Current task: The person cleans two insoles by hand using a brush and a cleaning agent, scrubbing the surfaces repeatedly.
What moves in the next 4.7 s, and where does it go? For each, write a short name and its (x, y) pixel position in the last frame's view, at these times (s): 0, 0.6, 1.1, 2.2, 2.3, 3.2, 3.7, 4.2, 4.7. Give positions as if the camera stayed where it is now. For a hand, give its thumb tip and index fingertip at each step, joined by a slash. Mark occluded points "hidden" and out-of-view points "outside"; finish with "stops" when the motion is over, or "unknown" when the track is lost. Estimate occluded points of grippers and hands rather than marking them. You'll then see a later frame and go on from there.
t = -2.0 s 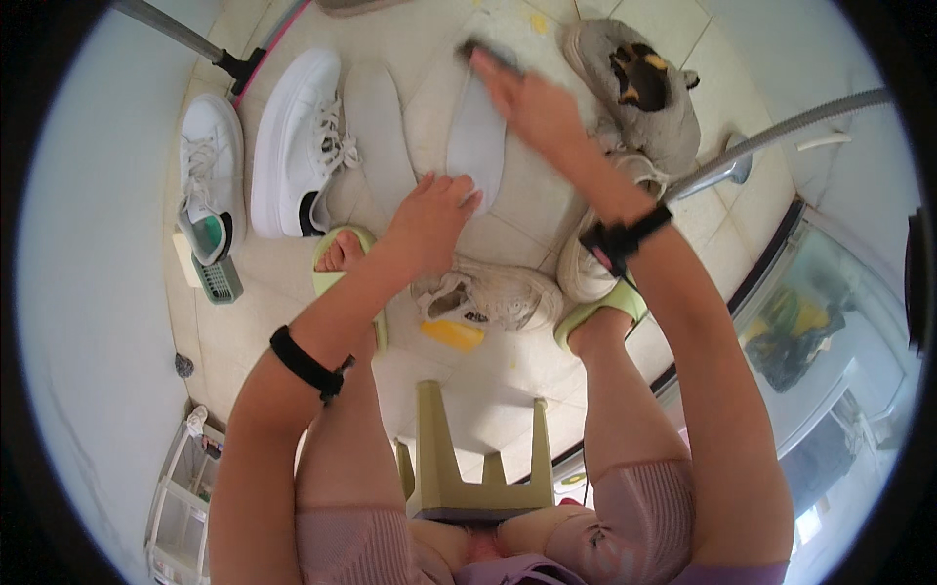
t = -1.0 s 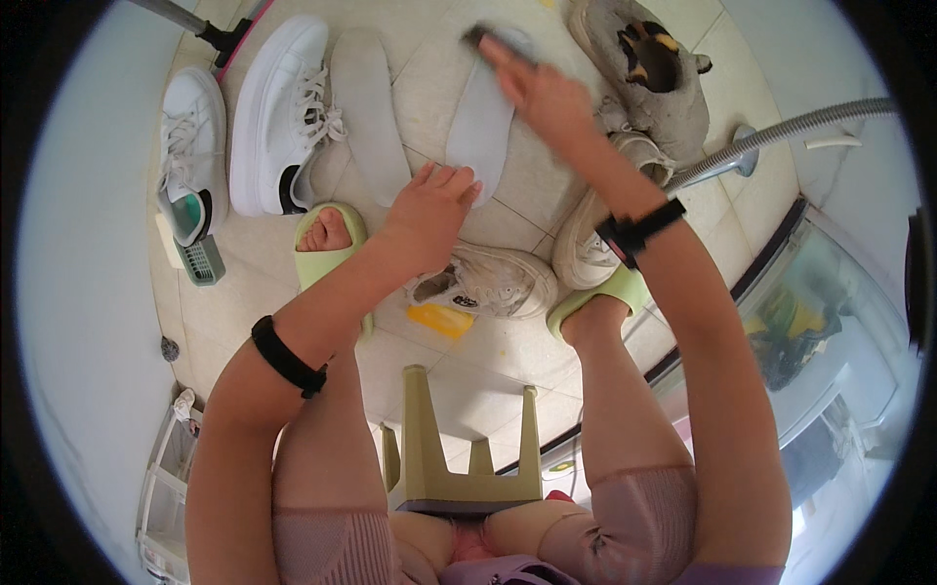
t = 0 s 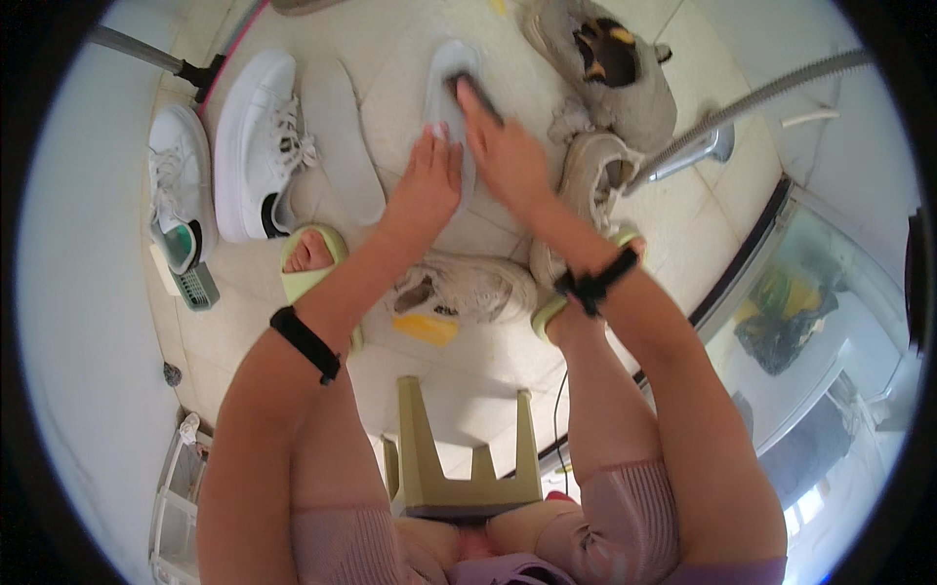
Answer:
wooden scrub brush with green bristles: (476, 97) (484, 101) (491, 52) (497, 51) (501, 32) (475, 104) (525, 78) (495, 41) (492, 62)
light grey insole: (448, 114) (463, 110) (470, 106) (475, 103) (476, 100) (457, 100) (474, 94) (470, 96) (467, 99)
left hand: (448, 181)/(455, 145) (453, 182)/(461, 138) (462, 174)/(468, 132) (467, 163)/(471, 128) (469, 163)/(473, 129) (459, 159)/(462, 126) (470, 158)/(477, 123) (472, 157)/(477, 122) (462, 163)/(472, 121)
right hand: (469, 132)/(465, 92) (475, 144)/(470, 108) (472, 87)/(467, 49) (483, 80)/(480, 43) (480, 64)/(481, 28) (470, 115)/(468, 81) (508, 102)/(512, 62) (488, 75)/(487, 38) (482, 96)/(480, 58)

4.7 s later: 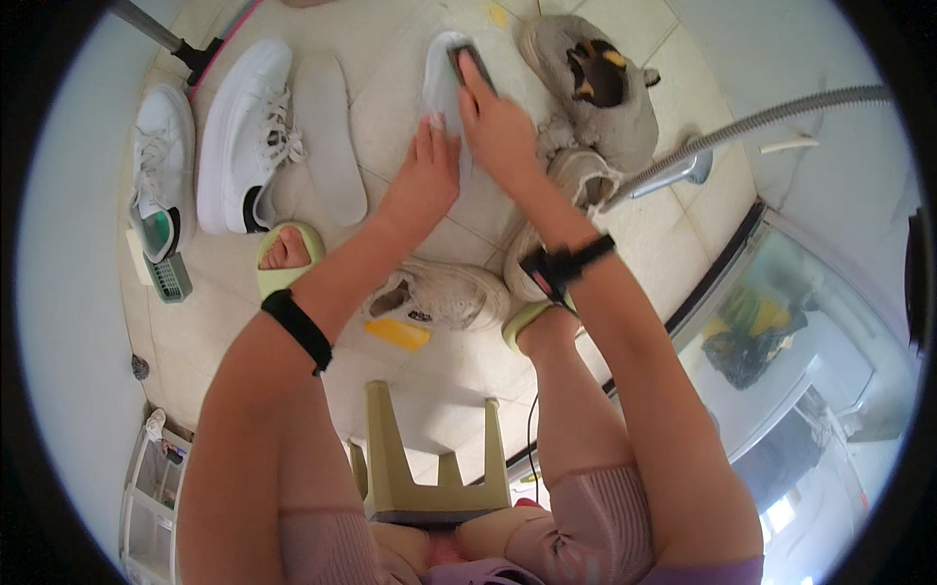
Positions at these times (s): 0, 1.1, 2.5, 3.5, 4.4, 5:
wooden scrub brush with green bristles: (474, 73) (444, 144) (463, 133) (479, 153) (461, 26) (447, 113)
left hand: (436, 171)/(450, 130) (428, 201)/(440, 162) (439, 197)/(451, 163) (440, 198)/(452, 163) (448, 194)/(454, 159) (437, 200)/(445, 166)
right hand: (462, 106)/(464, 69) (447, 158)/(436, 123) (475, 160)/(456, 119) (465, 61)/(460, 47) (453, 66)/(445, 27) (447, 127)/(442, 89)

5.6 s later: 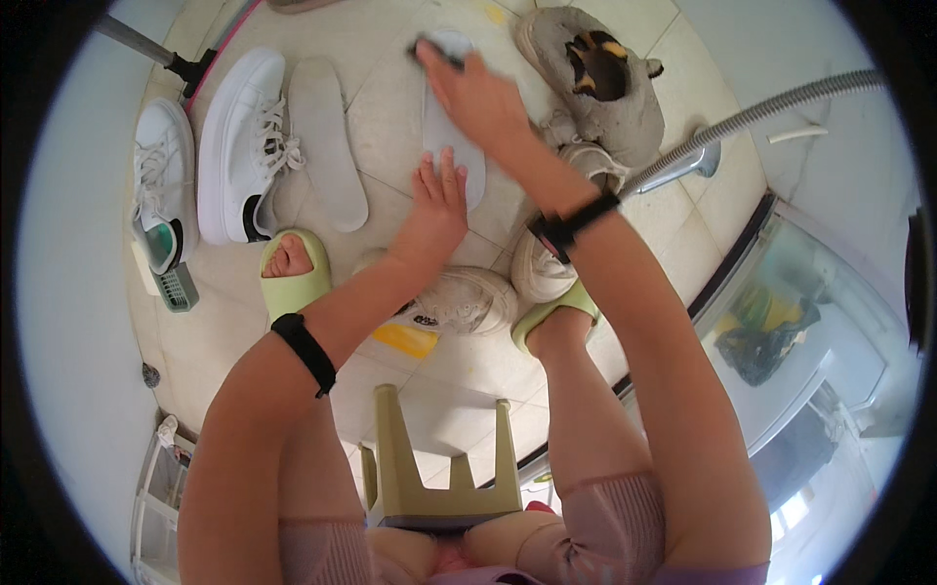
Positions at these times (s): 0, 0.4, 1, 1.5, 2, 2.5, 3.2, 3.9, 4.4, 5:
wooden scrub brush with green bristles: (441, 57) (441, 68) (444, 53) (495, 110) (455, 121) (463, 61) (453, 153) (443, 112) (473, 28) (482, 108)
left hand: (442, 212)/(452, 175) (443, 211)/(452, 178) (444, 203)/(452, 166) (449, 203)/(454, 169) (445, 204)/(455, 169) (449, 202)/(459, 163) (443, 236)/(454, 178) (443, 233)/(455, 174) (449, 217)/(461, 164) (448, 227)/(463, 163)
right hand: (442, 112)/(430, 77) (443, 125)/(429, 89) (440, 72)/(438, 34) (491, 42)/(457, 59) (451, 143)/(449, 96) (462, 95)/(462, 45) (475, 193)/(464, 144) (461, 167)/(445, 126) (460, 95)/(451, 58) (475, 116)/(474, 77)

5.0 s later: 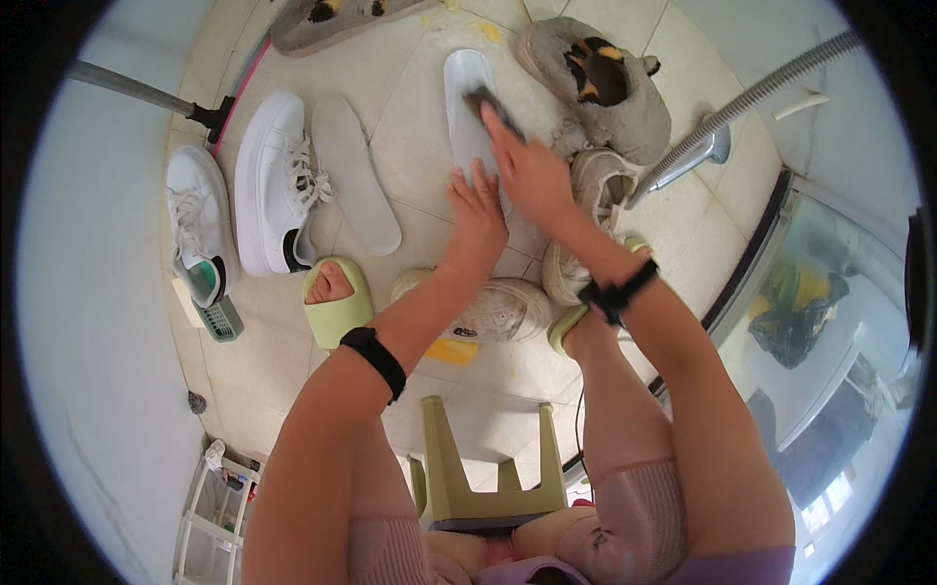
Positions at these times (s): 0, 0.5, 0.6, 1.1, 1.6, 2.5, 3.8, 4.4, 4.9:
wooden scrub brush with green bristles: (496, 114) (468, 75) (517, 86) (509, 64) (464, 114) (515, 67) (463, 58) (509, 191) (442, 146)
light grey insole: (471, 136) (470, 129) (486, 126) (449, 128) (444, 138) (464, 121) (431, 161) (464, 238) (450, 224)
light grey insole: (353, 173) (353, 173) (353, 173) (353, 173) (353, 173) (353, 173) (353, 173) (389, 155) (411, 112)
left hand: (480, 233)/(486, 170) (485, 219)/(482, 167) (473, 168)/(472, 135) (393, 107)/(383, 97) (413, 215)/(432, 184) (405, 224)/(441, 188) (354, 203)/(340, 192) (398, 201)/(392, 183) (409, 195)/(396, 159)
right hand: (490, 123)/(483, 86) (474, 99)/(464, 63) (491, 118)/(492, 76) (514, 135)/(532, 90) (474, 170)/(455, 130) (501, 121)/(495, 81) (448, 110)/(481, 42) (522, 226)/(525, 169) (455, 186)/(439, 149)

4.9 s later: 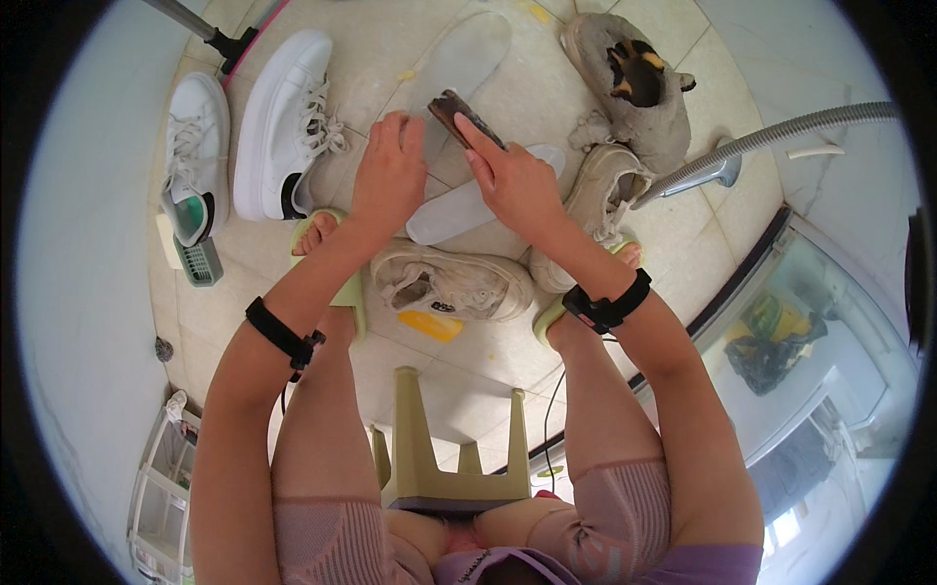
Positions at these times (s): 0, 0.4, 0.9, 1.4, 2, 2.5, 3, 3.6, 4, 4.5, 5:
wooden scrub brush with green bristles: (467, 121) (480, 45) (519, 29) (472, 68) (532, 35) (515, 72) (480, 136) (499, 71) (475, 105) (484, 88) (476, 64)
light grey insole: (451, 80) (460, 105) (481, 94) (461, 89) (482, 87) (478, 86) (466, 85) (467, 86) (465, 75) (467, 79) (463, 85)
left hand: (423, 165)/(418, 125) (445, 181)/(453, 159) (451, 177)/(463, 150) (449, 168)/(445, 147) (457, 170)/(454, 155) (464, 171)/(463, 156) (457, 174)/(453, 165) (465, 173)/(468, 159) (458, 176)/(463, 153) (460, 180)/(467, 158) (463, 192)/(469, 152)
right hand: (473, 163)/(463, 123) (479, 99)/(474, 62) (505, 63)/(506, 31) (480, 109)/(473, 73) (510, 78)/(517, 43) (497, 107)/(510, 68) (477, 153)/(488, 105) (486, 103)/(499, 60) (472, 121)/(480, 78) (483, 121)/(481, 77) (480, 102)/(470, 62)

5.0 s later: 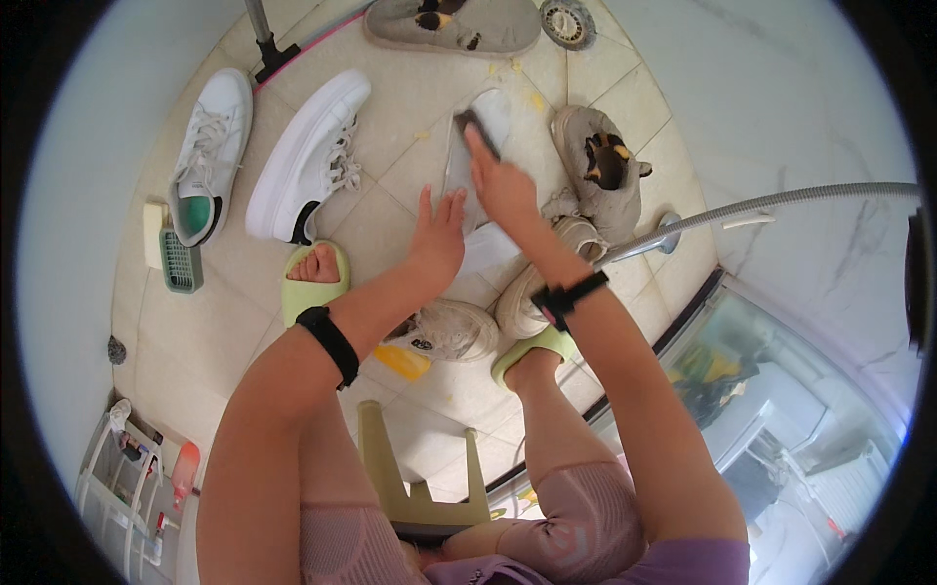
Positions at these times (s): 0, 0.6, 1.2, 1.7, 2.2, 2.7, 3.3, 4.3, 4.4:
wooden scrub brush with green bristles: (477, 135) (485, 148) (464, 200) (504, 143) (504, 121) (470, 146) (473, 144) (472, 165) (467, 182)
light grey insole: (467, 152) (468, 162) (470, 153) (473, 157) (471, 154) (452, 161) (465, 159) (446, 218) (443, 222)
left hand: (445, 244)/(454, 210) (443, 268)/(449, 233) (440, 281)/(438, 239) (443, 274)/(445, 233) (443, 267)/(448, 232) (432, 279)/(442, 232) (434, 279)/(441, 240) (433, 221)/(443, 172) (430, 225)/(438, 173)
right hand: (474, 168)/(473, 132) (478, 183)/(479, 145) (472, 228)/(465, 193) (495, 178)/(502, 144) (492, 159)/(501, 122) (465, 174)/(470, 137) (471, 176)/(472, 140) (463, 199)/(467, 164) (459, 215)/(463, 179)

